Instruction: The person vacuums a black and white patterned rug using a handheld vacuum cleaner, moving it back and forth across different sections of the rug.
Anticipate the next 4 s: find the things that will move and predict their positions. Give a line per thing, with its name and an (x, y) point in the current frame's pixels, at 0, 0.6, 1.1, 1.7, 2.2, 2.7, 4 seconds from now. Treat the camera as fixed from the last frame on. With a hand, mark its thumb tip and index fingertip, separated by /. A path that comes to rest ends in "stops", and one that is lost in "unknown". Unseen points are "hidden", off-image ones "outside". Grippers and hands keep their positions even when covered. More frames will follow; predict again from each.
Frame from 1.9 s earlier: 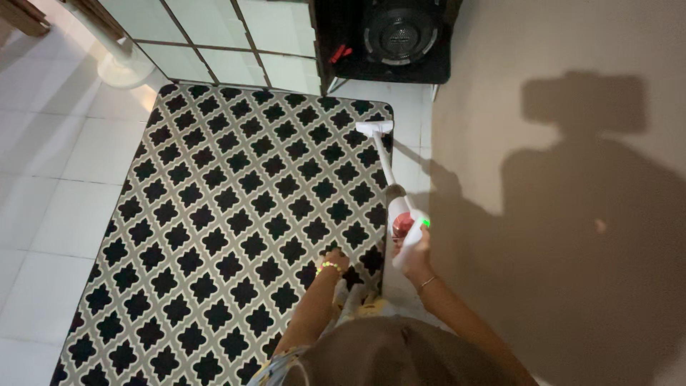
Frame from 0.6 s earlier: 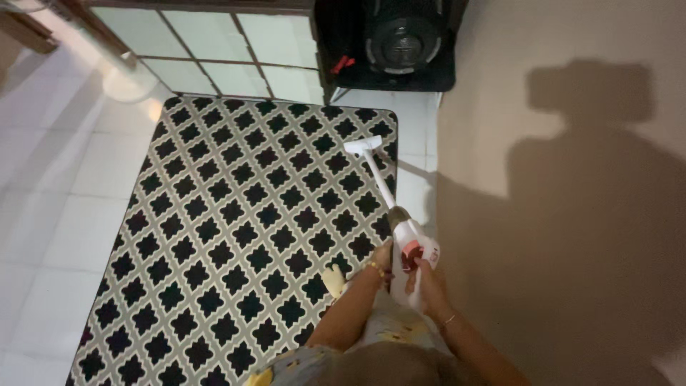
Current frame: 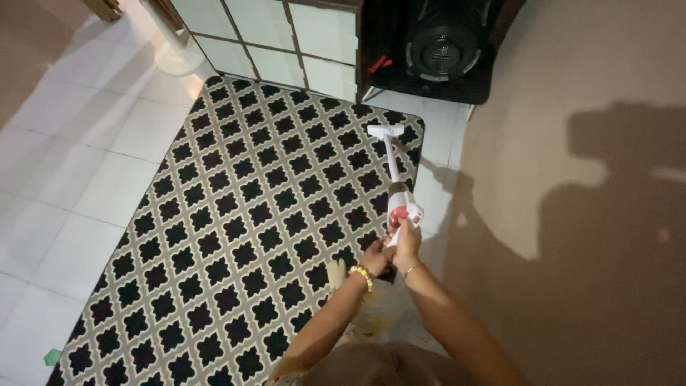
white and red stick vacuum cleaner: (399, 195) (387, 183) (403, 181) (416, 211) (405, 185) (396, 193) (360, 305)
left hand: (394, 247)/(393, 244) (342, 231)/(344, 231) (344, 215)/(348, 217) (373, 227)/(378, 230) (328, 233)/(332, 234) (323, 243)/(326, 240) (321, 322)/(327, 326)
right hand: (401, 218)/(397, 220) (391, 197)/(386, 202) (410, 201)/(408, 203) (420, 238)/(416, 239) (408, 203)/(403, 208) (406, 207)/(404, 208) (363, 333)/(355, 333)

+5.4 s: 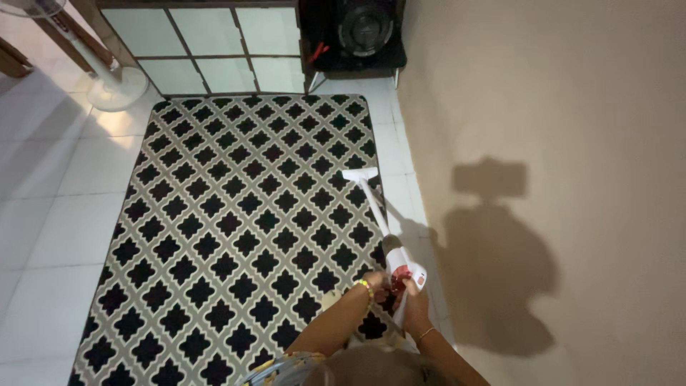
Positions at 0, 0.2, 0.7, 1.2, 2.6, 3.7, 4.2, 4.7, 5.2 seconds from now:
white and red stick vacuum cleaner: (394, 251) (397, 241) (398, 202) (383, 173) (385, 111) (379, 160) (382, 181) (387, 171) (387, 150)
left hand: (398, 272)/(400, 280) (402, 256)/(406, 264) (379, 222)/(382, 231) (336, 214)/(341, 219) (337, 159)/(339, 160) (338, 193)/(341, 193) (344, 200)/(345, 201) (336, 188)/(334, 193) (338, 187)/(339, 192)
right hand: (406, 280)/(400, 284) (409, 269)/(406, 267) (410, 224)/(407, 223) (388, 189)/(386, 193) (387, 116)/(386, 123) (392, 170)/(382, 178) (398, 198)/(392, 202) (393, 185)/(391, 187) (395, 161)/(391, 168)

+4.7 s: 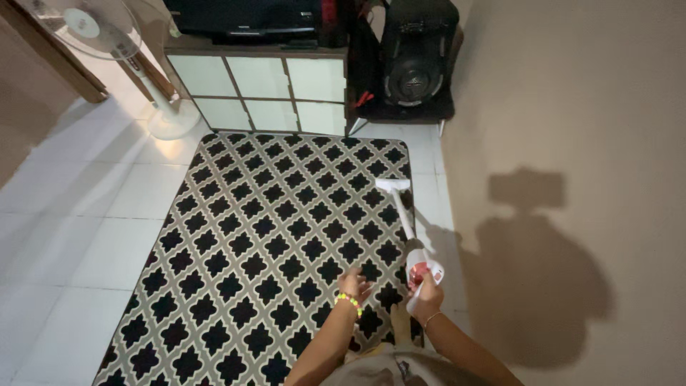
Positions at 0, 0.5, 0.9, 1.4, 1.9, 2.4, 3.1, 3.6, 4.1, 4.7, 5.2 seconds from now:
white and red stick vacuum cleaner: (416, 252) (418, 226) (419, 206) (417, 190) (419, 175) (407, 193) (398, 249) (400, 266) (403, 260) (408, 229) (410, 198)
left hand: (360, 265)/(357, 266) (362, 262)/(363, 265) (355, 245)/(356, 247) (352, 234)/(354, 235) (343, 243)/(343, 244) (331, 254)/(335, 253) (339, 281)/(347, 286) (346, 288)/(349, 289) (346, 280)/(352, 282) (351, 265)/(356, 265) (354, 248)/(356, 250)
right hand: (422, 270)/(419, 271) (426, 241)/(421, 247) (424, 216)/(420, 225) (419, 198)/(419, 206) (419, 179)/(418, 189) (413, 200)/(408, 208) (407, 264)/(400, 270) (416, 287)/(408, 291) (411, 279)/(409, 281) (414, 243)/(410, 249) (415, 209)/(412, 217)

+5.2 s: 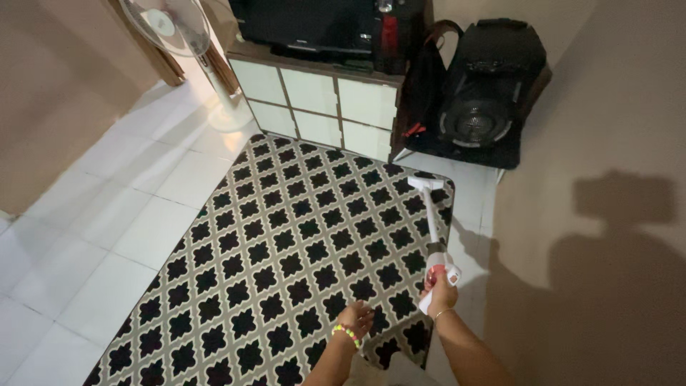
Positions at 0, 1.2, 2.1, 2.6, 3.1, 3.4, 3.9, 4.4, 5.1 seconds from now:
white and red stick vacuum cleaner: (436, 255) (399, 280) (386, 307) (391, 293) (397, 267) (405, 251) (400, 232) (369, 245) (316, 296)
left hand: (362, 295)/(366, 295) (339, 312)/(347, 312) (347, 331)/(353, 330) (350, 320)/(355, 321) (350, 297)/(356, 298) (353, 285)/(358, 284) (341, 287)/(346, 286) (325, 295)/(331, 295) (283, 323)/(288, 321)
right hand: (440, 269)/(434, 277) (405, 296)/(398, 302) (396, 329)/(391, 339) (400, 313)/(392, 321) (402, 285)/(398, 291) (408, 267)/(406, 272) (404, 243)/(400, 248) (376, 257)/(373, 263) (325, 315)/(321, 324)

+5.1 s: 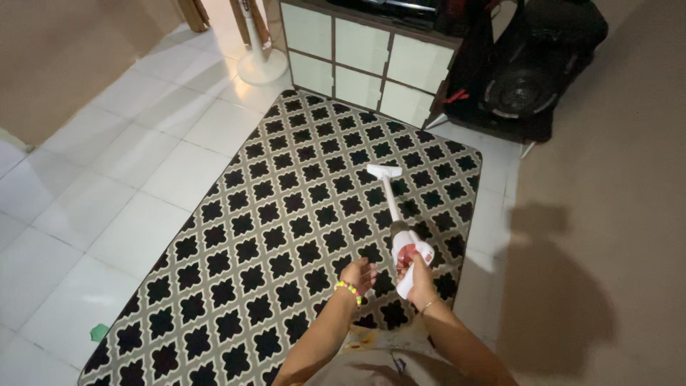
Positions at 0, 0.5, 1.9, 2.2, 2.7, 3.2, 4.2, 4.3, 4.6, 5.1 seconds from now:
white and red stick vacuum cleaner: (401, 234) (405, 224) (403, 149) (392, 144) (362, 181) (339, 204) (353, 147) (354, 143) (351, 127) (344, 128)
left hand: (365, 258)/(367, 257) (363, 250)/(366, 250) (340, 199)/(345, 201) (330, 203)/(336, 204) (307, 216)/(313, 216) (301, 231)/(306, 232) (294, 181)/(300, 185) (293, 174)/(296, 179) (290, 169)/(296, 171) (278, 173)/(282, 176)
right hand: (411, 251)/(405, 259) (414, 240)/(411, 246) (404, 158)/(403, 161) (393, 154)/(393, 157) (368, 193)/(367, 198) (351, 221)/(348, 231) (358, 158)/(357, 164) (358, 153)/(357, 159) (353, 136)/(353, 141) (346, 133)/(345, 137)

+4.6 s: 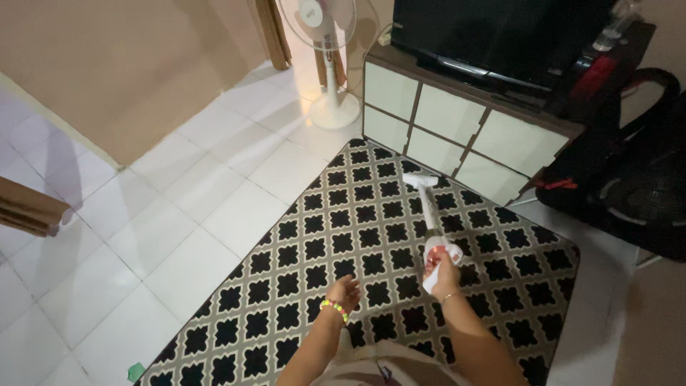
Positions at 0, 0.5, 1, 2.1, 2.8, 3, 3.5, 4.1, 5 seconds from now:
white and red stick vacuum cleaner: (435, 238) (426, 237) (357, 273) (348, 257) (369, 213) (366, 206) (316, 222) (278, 251) (304, 204)
left hand: (351, 270)/(357, 270) (336, 271)/(339, 272) (284, 292)/(290, 295) (283, 280)/(288, 279) (296, 247)/(301, 250) (289, 247)/(295, 250) (244, 247)/(251, 252) (226, 268)/(238, 267) (240, 229)/(248, 231)
right hand: (435, 250)/(433, 256) (428, 246)/(425, 250) (362, 288)/(363, 296) (350, 272)/(349, 280) (371, 225)/(369, 231) (368, 214)/(367, 222) (316, 234)/(317, 241) (281, 271)/(277, 280) (307, 217)/(306, 223)

